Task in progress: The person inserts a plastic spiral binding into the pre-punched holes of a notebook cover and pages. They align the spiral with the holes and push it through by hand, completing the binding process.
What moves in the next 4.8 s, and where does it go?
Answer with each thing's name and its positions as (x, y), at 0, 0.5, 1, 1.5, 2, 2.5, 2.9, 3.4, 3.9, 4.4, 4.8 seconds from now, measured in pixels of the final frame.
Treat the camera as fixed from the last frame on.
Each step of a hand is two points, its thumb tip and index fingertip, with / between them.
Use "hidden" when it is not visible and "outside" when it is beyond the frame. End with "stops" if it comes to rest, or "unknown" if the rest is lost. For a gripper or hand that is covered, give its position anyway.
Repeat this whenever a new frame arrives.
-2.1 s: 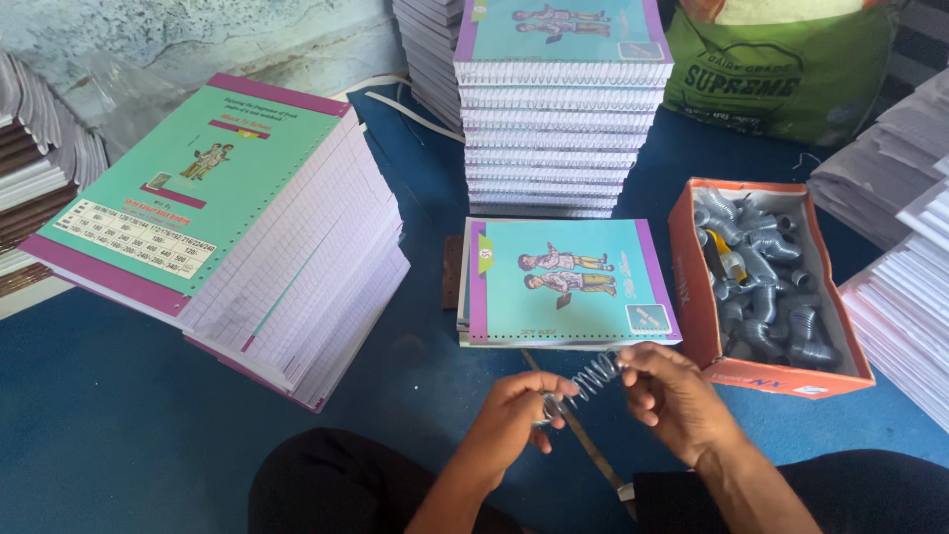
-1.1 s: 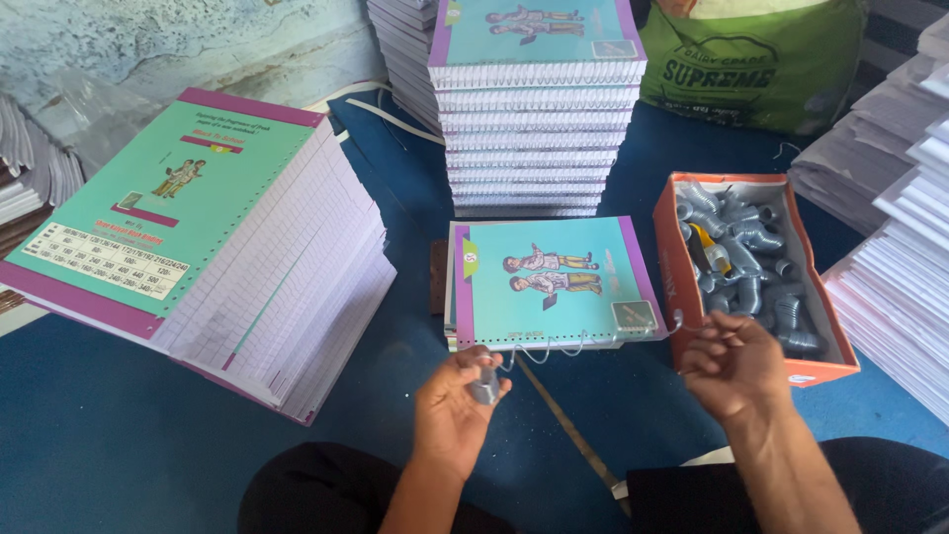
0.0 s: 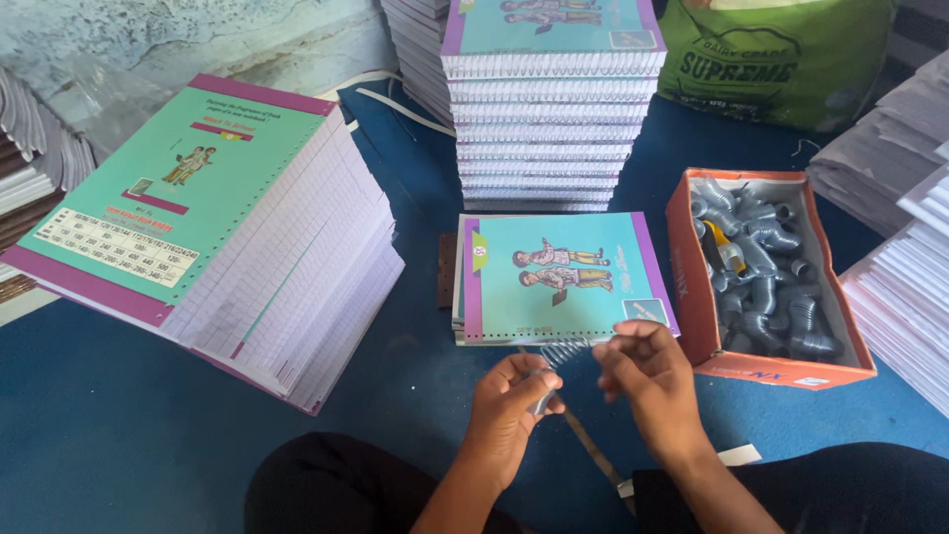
clear plastic spiral coil: (555, 359) (557, 358) (564, 361) (569, 360) (571, 358) (603, 359) (587, 359) (550, 317) (559, 312) (596, 353) (572, 339)
left hand: (551, 376)/(543, 366) (553, 376)/(562, 370) (564, 378)/(576, 382) (568, 382)/(576, 383) (574, 389)/(577, 377) (547, 386)/(550, 373) (529, 371)/(540, 385) (381, 320)/(388, 339) (321, 331)/(332, 338) (572, 385)/(573, 385) (559, 372)/(566, 366)
right hand: (607, 352)/(614, 334) (578, 385)/(576, 362) (586, 386)/(585, 367) (585, 391)/(582, 372) (586, 388)/(585, 367) (676, 320)/(669, 327) (658, 327)/(650, 335) (731, 305)/(723, 307) (786, 299)/(779, 300) (648, 326)/(640, 318) (611, 354)/(615, 342)

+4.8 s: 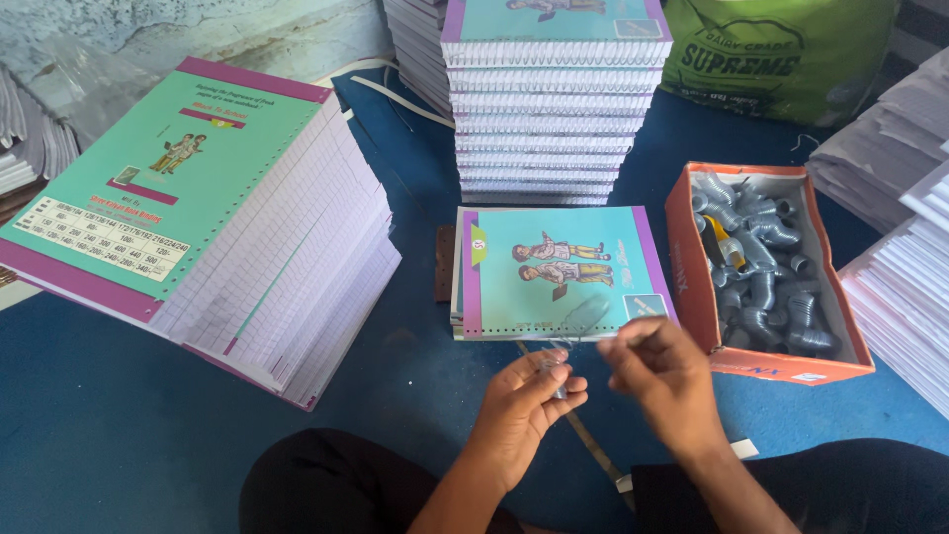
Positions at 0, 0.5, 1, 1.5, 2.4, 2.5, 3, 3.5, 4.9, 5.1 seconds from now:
clear plastic spiral coil: (571, 334) (579, 342) (618, 357) (586, 319) (602, 320) (615, 328) (568, 342) (584, 329) (561, 306) (545, 303)
left hand: (558, 367)/(565, 361) (578, 391)/(579, 365) (566, 394)/(572, 389) (473, 355)/(459, 350) (502, 352)/(507, 350) (544, 366)/(552, 369) (547, 359)/(564, 366) (566, 377)/(570, 374) (368, 316)/(371, 332) (303, 321)/(313, 332)
right hand: (610, 349)/(614, 337) (599, 360)/(588, 357) (667, 315)/(656, 321) (709, 301)/(699, 306) (718, 292)/(701, 301) (684, 300)/(670, 304) (577, 370)/(576, 347) (582, 368)/(576, 359) (682, 298)/(664, 292) (705, 293)/(686, 282)

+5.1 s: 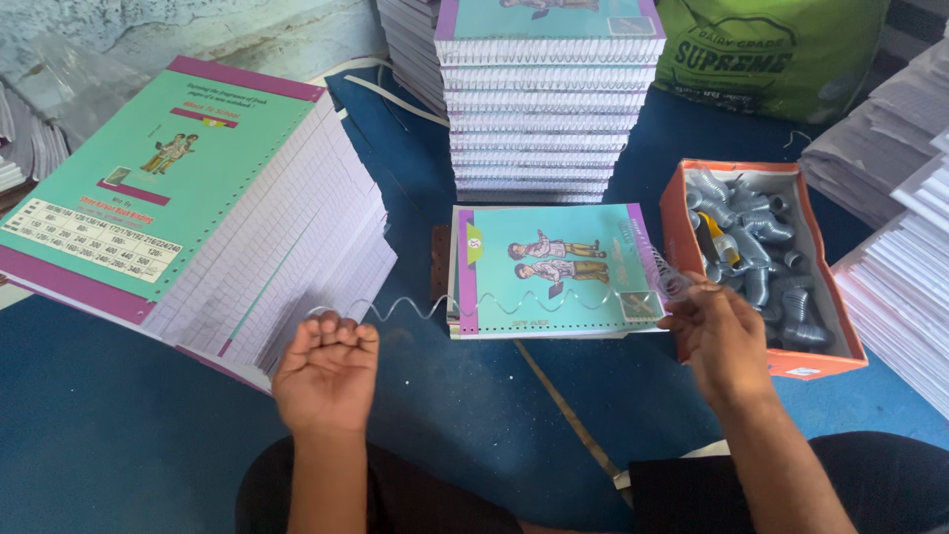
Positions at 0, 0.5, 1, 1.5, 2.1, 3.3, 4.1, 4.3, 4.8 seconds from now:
clear plastic spiral coil: (541, 301) (547, 301) (579, 325) (568, 322) (549, 345) (437, 341) (439, 341) (455, 341) (431, 383)
left hand: (299, 322)/(309, 333) (277, 336)/(281, 339) (533, 358)/(536, 355) (521, 349)/(528, 339) (506, 346)/(489, 317) (425, 351)/(432, 335) (426, 327)/(440, 328) (454, 316)/(467, 333) (474, 320)/(483, 334)
right hand: (700, 290)/(681, 278) (736, 284)/(724, 281) (587, 346)/(589, 340) (588, 338)/(588, 333) (582, 337)/(575, 344) (476, 343)/(465, 348) (478, 339)/(464, 344) (477, 335)/(461, 344) (485, 335)/(471, 342)

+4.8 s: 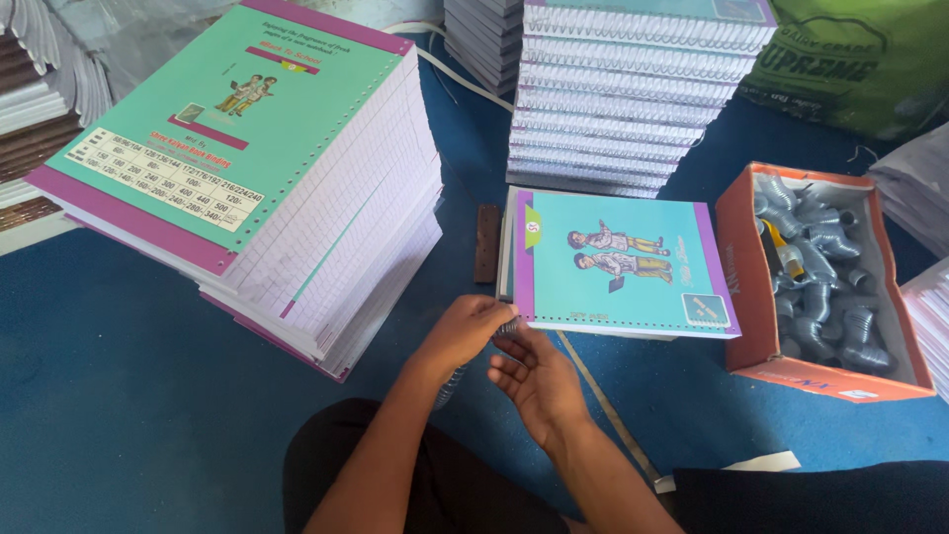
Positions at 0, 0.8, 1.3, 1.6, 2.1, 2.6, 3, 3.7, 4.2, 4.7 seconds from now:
clear plastic spiral coil: (463, 366) (504, 337) (506, 338) (504, 335) (505, 335) (492, 348) (494, 343) (476, 335) (459, 348) (444, 363)
left hand: (514, 307)/(518, 322) (516, 308)/(515, 330) (515, 308)/(518, 329) (516, 308)/(516, 330) (516, 309)/(519, 328) (516, 309)/(519, 324) (516, 306)/(516, 326) (503, 302)/(494, 317) (495, 308)/(493, 327) (501, 334)/(496, 323)

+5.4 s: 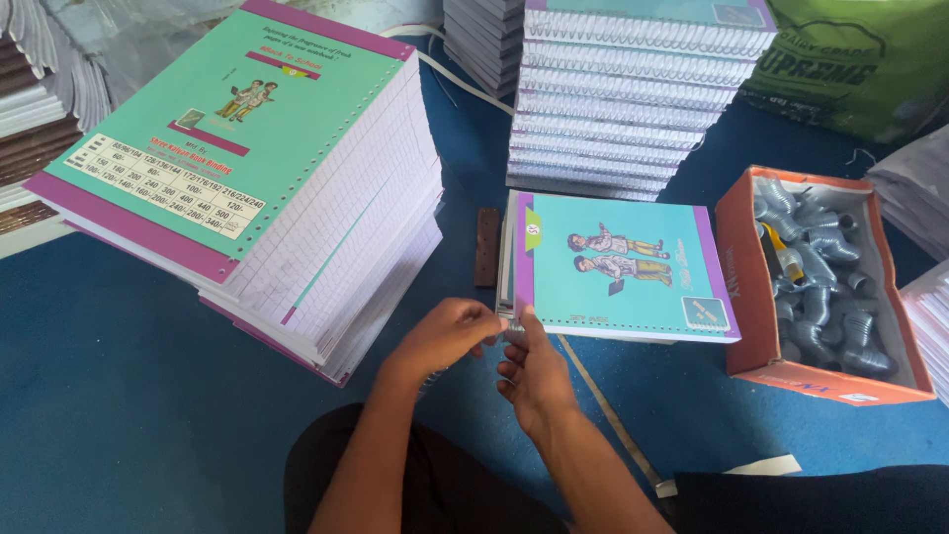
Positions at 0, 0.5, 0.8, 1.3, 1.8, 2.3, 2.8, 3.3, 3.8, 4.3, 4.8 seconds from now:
clear plastic spiral coil: (452, 360) (489, 323) (496, 327) (499, 330) (495, 323) (480, 325) (485, 323) (484, 325) (498, 325) stops
left hand: (504, 322)/(499, 331) (504, 333)/(502, 329) (508, 342)/(503, 328) (506, 310)/(502, 335) (504, 327)/(498, 335) (502, 339)/(497, 322) (510, 330)/(495, 329) (504, 346)/(498, 321) (509, 336)/(502, 338) stops
right hand: (531, 313)/(504, 336) (532, 310)/(509, 328) (528, 318)/(509, 328) (515, 330)/(515, 321) (524, 315)/(509, 328) (524, 313)/(516, 329) (521, 319)/(508, 335) (535, 316)/(521, 333) (540, 304)/(512, 331) (538, 320)/(517, 326) (537, 321)/(515, 326)

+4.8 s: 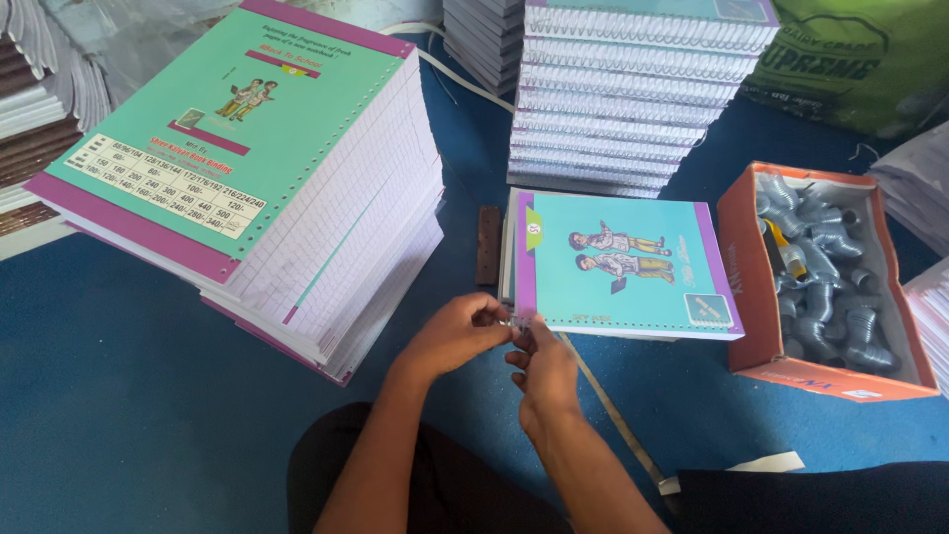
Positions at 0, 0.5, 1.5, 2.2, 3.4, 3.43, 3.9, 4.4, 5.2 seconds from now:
left hand: (512, 328)/(505, 326) (519, 304)/(514, 323) (522, 302)/(520, 319) (523, 301)/(516, 325) (525, 303)/(515, 325) (526, 307)/(514, 325) (511, 325)/(501, 338) (518, 309)/(502, 339) (519, 340)/(508, 323)
right hand: (539, 319)/(517, 324) (540, 320)/(522, 327) (626, 323)/(588, 324) (675, 317)/(626, 346) (668, 333)/(646, 342) (667, 333)/(646, 342) (635, 345)/(618, 356) (528, 331)/(536, 315) (537, 320)/(529, 335)

